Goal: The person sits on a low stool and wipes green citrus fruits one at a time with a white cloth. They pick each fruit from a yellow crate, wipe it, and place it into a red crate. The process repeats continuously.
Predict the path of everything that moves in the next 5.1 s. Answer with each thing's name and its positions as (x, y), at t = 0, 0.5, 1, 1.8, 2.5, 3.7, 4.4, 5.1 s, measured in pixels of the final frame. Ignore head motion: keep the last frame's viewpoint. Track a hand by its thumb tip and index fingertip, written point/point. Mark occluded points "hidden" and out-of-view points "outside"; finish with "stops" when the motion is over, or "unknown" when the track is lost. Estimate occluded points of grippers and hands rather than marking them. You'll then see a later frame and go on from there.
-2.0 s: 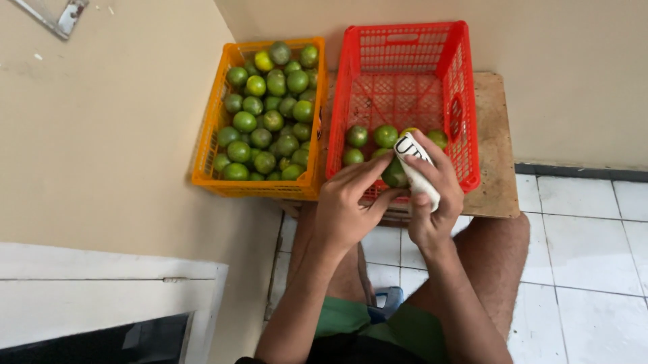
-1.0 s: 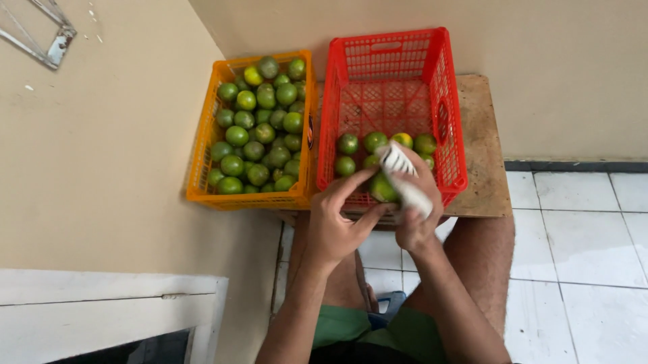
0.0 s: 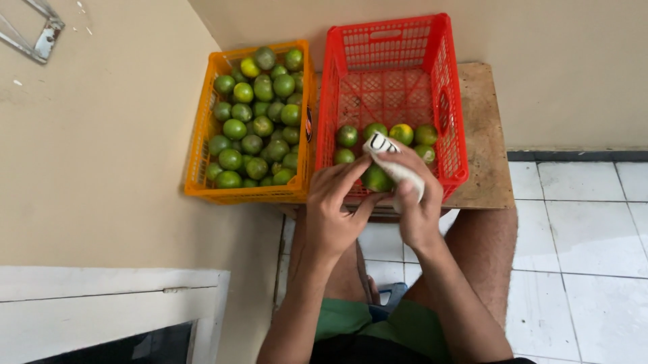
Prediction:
white printed cloth: (396, 165) (385, 170) (390, 184) (401, 166) (401, 173) (400, 164) (403, 170) (407, 168)
green citrus fruit: (379, 177) (368, 181) (374, 179) (383, 178) (386, 186) (393, 180) (386, 178) (381, 173)
left hand: (381, 191)/(369, 156) (374, 193)/(366, 159) (386, 193)/(379, 166) (388, 192)/(380, 162) (397, 201)/(376, 160) (393, 191)/(395, 174) (394, 192)/(386, 164) (389, 194)/(366, 168)
right hand: (405, 182)/(379, 154) (386, 200)/(366, 171) (380, 228)/(366, 191) (404, 166)/(383, 148) (390, 199)/(379, 167) (420, 167)/(396, 144) (408, 163)/(392, 147) (409, 173)/(394, 144)

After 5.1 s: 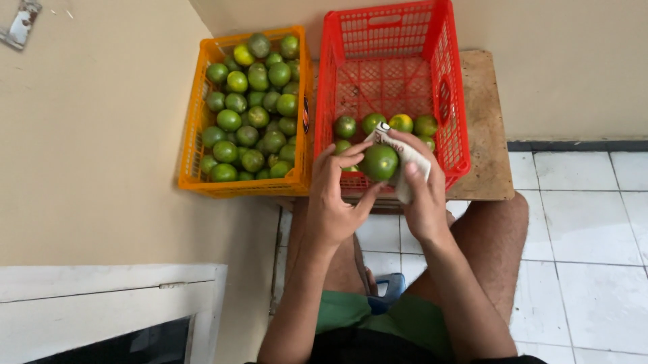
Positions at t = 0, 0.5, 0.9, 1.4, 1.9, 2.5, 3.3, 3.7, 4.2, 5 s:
white printed cloth: (407, 157) (405, 156) (405, 154) (405, 164) (458, 143) (517, 143) (532, 142) (502, 138) (477, 132) (450, 133)
green citrus fruit: (380, 162) (381, 164) (381, 165) (383, 172) (350, 156) (348, 112) hidden hidden hidden (363, 91)
left hand: (388, 184)/(365, 156) (386, 186)/(377, 147) (384, 182)/(377, 142) (385, 187)/(384, 154) (365, 175)/(334, 140) (359, 127)/(347, 94) (346, 110)/(351, 111) (356, 102)/(357, 104) (363, 95)/(360, 103) (294, 120)/(281, 96)
right hand: (409, 162)/(393, 132) (416, 158)/(390, 131) (404, 156)/(389, 129) (397, 189)/(393, 152) (491, 137)/(467, 113) (524, 151)/(539, 123) (526, 146)/(544, 128) (495, 145)/(509, 127) (469, 131)/(472, 116) (444, 140)/(439, 119)

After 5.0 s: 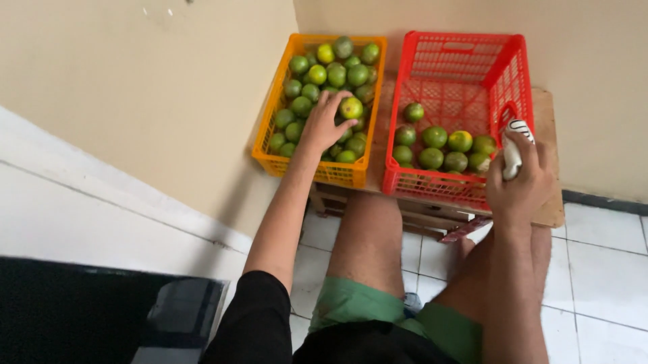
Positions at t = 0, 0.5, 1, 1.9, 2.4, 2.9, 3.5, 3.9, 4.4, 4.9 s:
white printed cloth: (514, 148) (514, 143) (533, 121) (484, 112) (484, 112) (480, 110) (483, 109) (517, 120) (496, 138) (489, 147)
yellow-green citrus fruit: (350, 107) (353, 104) (360, 89) (350, 88) (348, 98) (341, 92) (347, 82) (486, 109) (478, 137) (469, 139)
left hand: (357, 120)/(351, 96) (359, 120)/(354, 92) (371, 103)/(360, 78) (352, 101)/(353, 82) (350, 107)/(350, 90) (346, 103)/(342, 86) (351, 95)/(342, 69) (480, 137)/(486, 97) (473, 158)/(476, 122) (464, 158)/(465, 127)
right hand: (506, 153)/(507, 133) (503, 150)/(508, 127) (520, 126)/(522, 105) (483, 125)/(476, 101) (483, 121)/(475, 99) (476, 121)/(472, 98) (478, 125)/(473, 94) (500, 130)/(521, 95) (484, 158)/(501, 115) (473, 161)/(486, 126)

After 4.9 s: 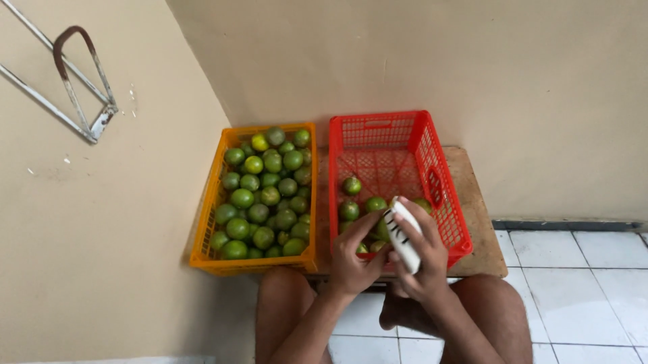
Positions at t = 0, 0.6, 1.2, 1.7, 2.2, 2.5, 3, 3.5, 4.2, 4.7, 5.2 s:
white printed cloth: (403, 236) (402, 238) (418, 238) (423, 240) (423, 245) (421, 242) (416, 253) (419, 270) (413, 252) (423, 240) (423, 235)
yellow-green citrus fruit: (385, 230) (386, 238) (396, 245) (405, 253) (401, 251) (401, 251) (394, 247) (399, 251) (391, 248) (402, 255) (405, 254)
left hand: (389, 241)/(382, 212) (390, 250)/(382, 216) (397, 261)/(394, 228) (407, 267)/(401, 235) (404, 265)/(397, 229) (405, 271)/(399, 235) (398, 261)/(395, 226) (404, 262)/(406, 232) (398, 263)/(392, 233) (408, 276)/(399, 234) (411, 275)/(402, 237)
right hand: (393, 251)/(396, 216) (390, 256)/(388, 221) (414, 253)/(403, 221) (428, 254)/(407, 224) (420, 257)/(408, 231) (424, 259)/(410, 229) (397, 263)/(407, 239) (402, 286)/(399, 261) (416, 245)/(405, 226) (425, 258)/(420, 217) (430, 249)/(411, 227)

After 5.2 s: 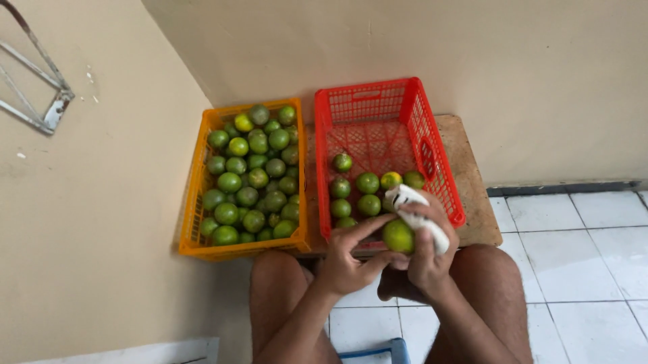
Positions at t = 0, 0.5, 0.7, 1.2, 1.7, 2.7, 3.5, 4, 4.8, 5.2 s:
white printed cloth: (418, 215) (395, 192) (380, 189) (365, 204) (359, 195) (358, 221) (364, 209) (367, 214) (364, 214) (362, 209)
yellow-green citrus fruit: (399, 237) (381, 213) (372, 207) (375, 226) (390, 191) (379, 212) stops
left hand: (406, 258)/(395, 219) (390, 231)/(373, 194) (376, 221)/(360, 191) (385, 246)/(366, 205) (374, 214)/(365, 191) (358, 235)/(359, 204) (354, 227)/(371, 197) (360, 231)/(388, 216) (357, 230)/(385, 216) (353, 224)/(380, 206)
right hand: (425, 231)/(404, 207) (418, 201)/(394, 189) (380, 222)/(402, 173) (371, 244)/(376, 205) (384, 206)/(399, 172) (375, 225)/(376, 194) (375, 225)/(384, 193) (372, 230)/(371, 204) (369, 227)/(377, 195) (369, 224)/(371, 191)

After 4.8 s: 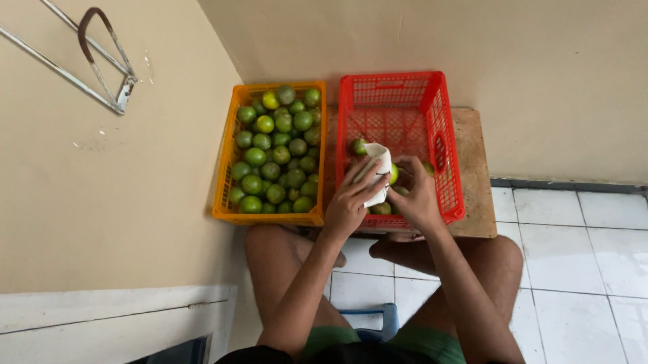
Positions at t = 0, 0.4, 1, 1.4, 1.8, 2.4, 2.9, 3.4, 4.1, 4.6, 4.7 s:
white printed cloth: (377, 173) (375, 168) (375, 167) (375, 167) (373, 152) (383, 157) (393, 163) (395, 166) (393, 170) (401, 174) (401, 182)
yellow-green citrus fruit: (391, 174) (390, 171) (394, 166) (392, 170) (387, 165) (380, 170) (375, 171) (376, 173) (369, 164) (382, 173) hidden
left hand: (368, 187)/(395, 176) (365, 181)/(391, 166) (364, 179)/(388, 164) (371, 184)/(395, 180) (376, 175)/(384, 134) (387, 194)/(387, 154) (382, 184)/(375, 150) (382, 186)/(379, 150) (382, 175)/(372, 147) (385, 184)/(379, 153) (391, 185)/(385, 156)
right hand: (379, 185)/(390, 157) (380, 182)/(385, 154) (382, 181)/(389, 147) (379, 184)/(387, 156) (385, 180)/(407, 147) (399, 155)/(396, 139) (390, 186)/(391, 159) (387, 182)/(387, 155) (383, 187)/(383, 153) (395, 189)/(387, 155) (387, 224)/(379, 174)

